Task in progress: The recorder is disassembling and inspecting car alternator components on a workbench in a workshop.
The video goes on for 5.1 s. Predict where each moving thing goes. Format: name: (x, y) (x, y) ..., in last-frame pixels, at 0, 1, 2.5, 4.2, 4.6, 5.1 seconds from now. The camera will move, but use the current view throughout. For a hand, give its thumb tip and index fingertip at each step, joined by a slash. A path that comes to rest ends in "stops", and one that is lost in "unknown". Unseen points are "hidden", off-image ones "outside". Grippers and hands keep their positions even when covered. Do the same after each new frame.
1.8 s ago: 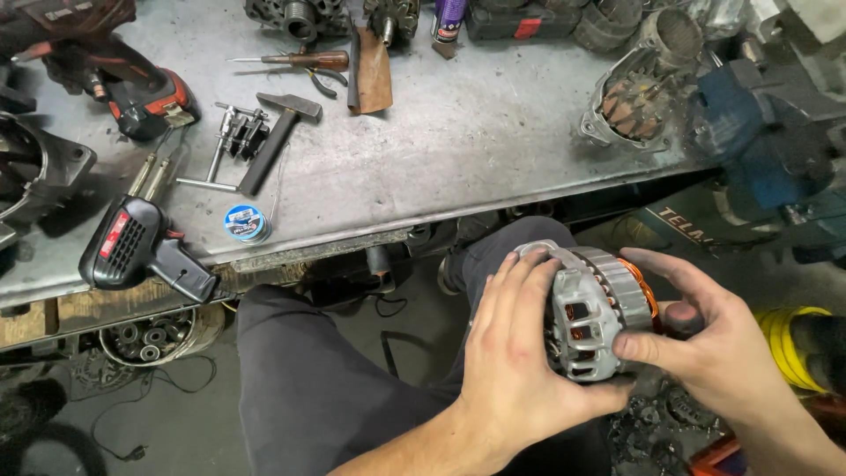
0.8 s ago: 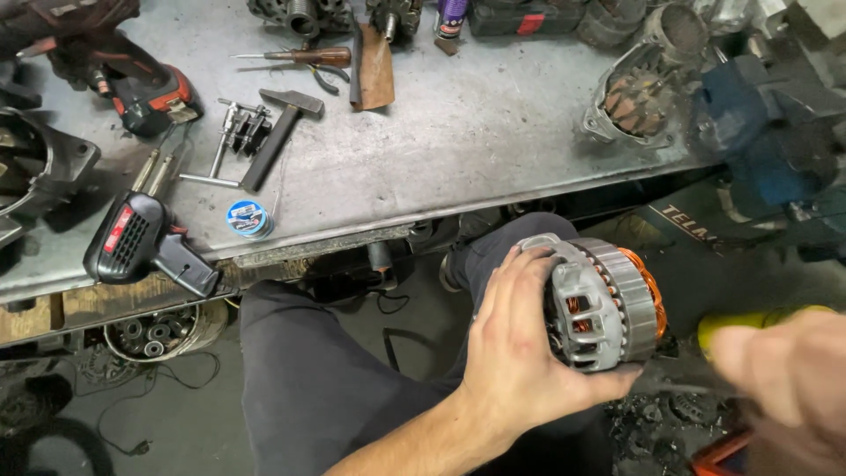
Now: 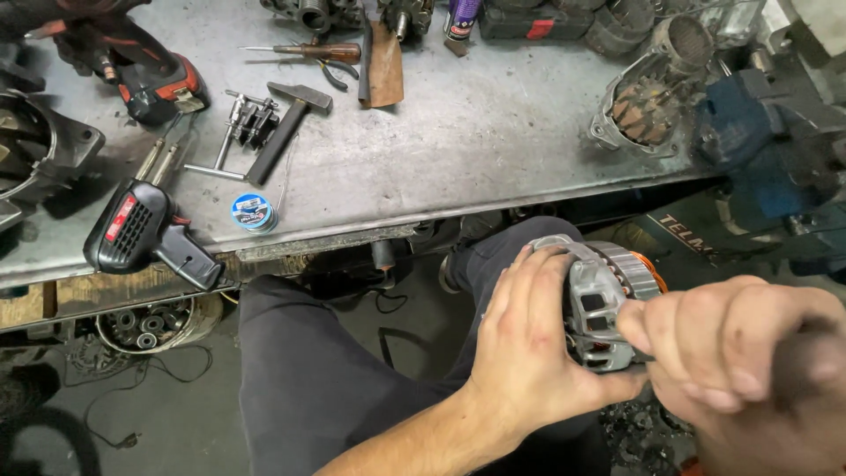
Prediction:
silver alternator housing with copper-wound stator: (603, 303) (604, 304) (584, 312) (599, 317) (580, 322) (578, 314)
dark-handled screwdriver: (773, 354) (644, 360) (607, 350) (777, 342) (670, 338) (655, 342)
left hand: (641, 370)/(569, 256) (640, 351)/(566, 244) (612, 392)/(611, 276) (617, 401)/(617, 297) (588, 390)/(587, 282) (578, 386)/(581, 284)
right hand: (819, 352)/(755, 391) (692, 357)/(764, 396) (661, 363)/(709, 378) (763, 343)/(759, 324) (618, 406)/(613, 269) (587, 385)/(609, 274)

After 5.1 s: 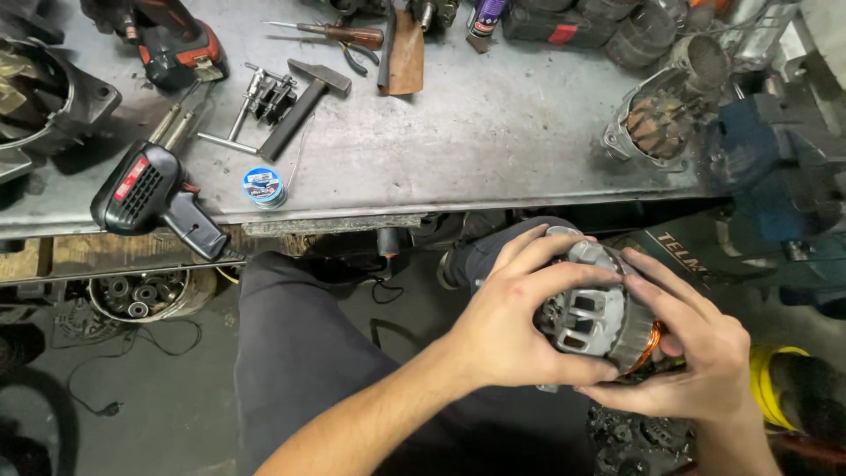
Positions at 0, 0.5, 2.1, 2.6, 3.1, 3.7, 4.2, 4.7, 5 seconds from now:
silver alternator housing with copper-wound stator: (598, 312) (599, 303) (607, 311) (618, 311) (615, 314) (608, 315) (609, 316) (605, 313) (600, 313)
dark-handled screwdriver: (669, 346) (684, 349) (689, 350) (712, 412) (747, 406) (818, 395) (825, 409) (635, 369) (784, 447)
left hand: (595, 380)/(608, 281) (596, 376)/(599, 272) (614, 384)/(621, 292) (617, 384)/(621, 290) (616, 394)/(620, 296) (608, 399)/(618, 307) (615, 393)/(609, 298) stops
right hand: (595, 383)/(630, 277) (620, 386)/(678, 307) (634, 364)/(638, 318) (815, 461)/outside (672, 466)/outside (820, 406)/(813, 434) (834, 426)/(794, 441) (818, 451)/(816, 464) (786, 441)/(758, 427)

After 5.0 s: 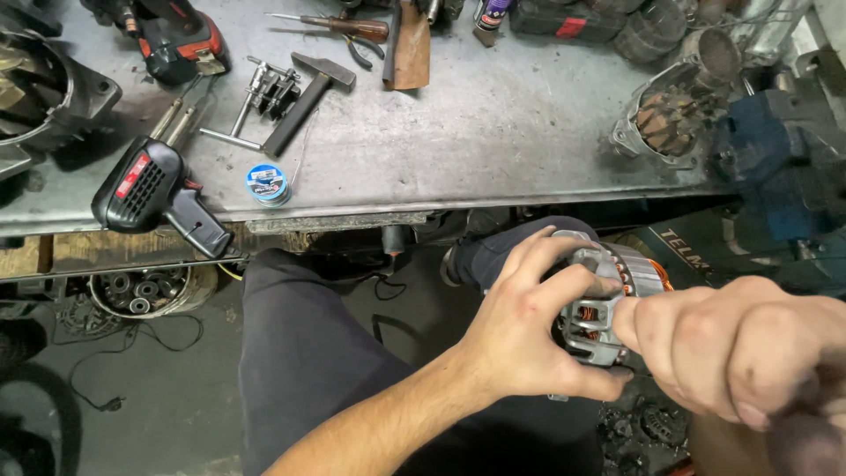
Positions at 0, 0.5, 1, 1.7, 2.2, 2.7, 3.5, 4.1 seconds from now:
dark-handled screwdriver: (791, 440) (706, 440) hidden hidden hidden hidden (752, 422) (704, 388)
left hand: (611, 384)/(607, 288) (609, 385)/(612, 291) (617, 384)/(614, 292) (628, 383)/(632, 290) (618, 384)/(634, 278) (618, 386)/(621, 305) (605, 391)/(622, 291) (607, 393)/(630, 297)
right hand: (794, 434)/(764, 420) (686, 436)/(733, 422) (668, 454)/(735, 468) (642, 442)/(666, 460) (662, 454)/(706, 458) (643, 458)/(664, 451) (649, 404)/(655, 397) outside

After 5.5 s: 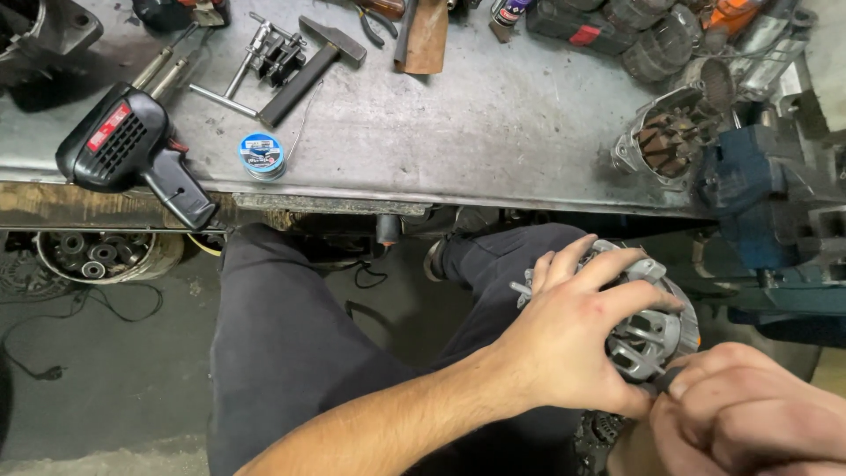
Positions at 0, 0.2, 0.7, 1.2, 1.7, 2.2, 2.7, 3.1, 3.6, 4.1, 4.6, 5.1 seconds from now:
silver alternator housing with copper-wound stator: (634, 323) (635, 324) (633, 324) (640, 329) (649, 331) (663, 330) (663, 329) (659, 330) (660, 327) (662, 327) (660, 320) (644, 315)
dark-handled screwdriver: (670, 381) (681, 379) (689, 359) (703, 370) (769, 422) (746, 388) (712, 354) (691, 352) (689, 340) (694, 339) hidden hidden
left hand: (640, 405)/(672, 305) (640, 405)/(673, 307) (636, 398)/(670, 294) (639, 401)/(678, 302) (656, 399)/(689, 285) (655, 403)/(698, 312) (651, 403)/(696, 315) (651, 402)/(693, 312) (653, 397)/(694, 302) (654, 392)/(693, 300) (649, 380)/(677, 283) (660, 387)/(676, 282)
right hand: (658, 408)/(730, 468) (660, 406)/(761, 471) (834, 445)/(812, 432) (800, 455)/(839, 439) (811, 450)/(778, 415) (756, 419)/(748, 367) (741, 384)/(756, 357) (723, 376)/(748, 366) (735, 378)/(763, 364) (731, 356)/(778, 361) (607, 402)/(705, 273) (589, 384)/(672, 275)

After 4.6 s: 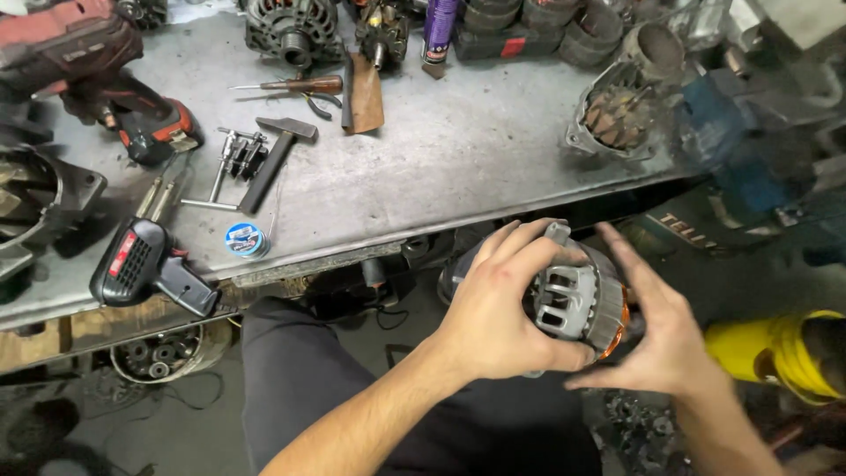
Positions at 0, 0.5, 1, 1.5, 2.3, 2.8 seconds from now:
silver alternator housing with copper-wound stator: (571, 299) (568, 296) (560, 288) (532, 298) (529, 302) (570, 324)
dark-handled screwdriver: hidden hidden hidden (610, 319) (637, 353) (653, 374)
left hand: (574, 359)/(578, 261) (587, 363)/(574, 260) (567, 344)/(550, 242) (514, 385)/(532, 241) (521, 373)/(518, 241) (580, 430)/(529, 237)
right hand: (577, 385)/(617, 241) (551, 372)/(589, 251) (553, 368)/(580, 249) (534, 382)/(575, 243) (538, 381)/(553, 246) (633, 405)/(612, 289)

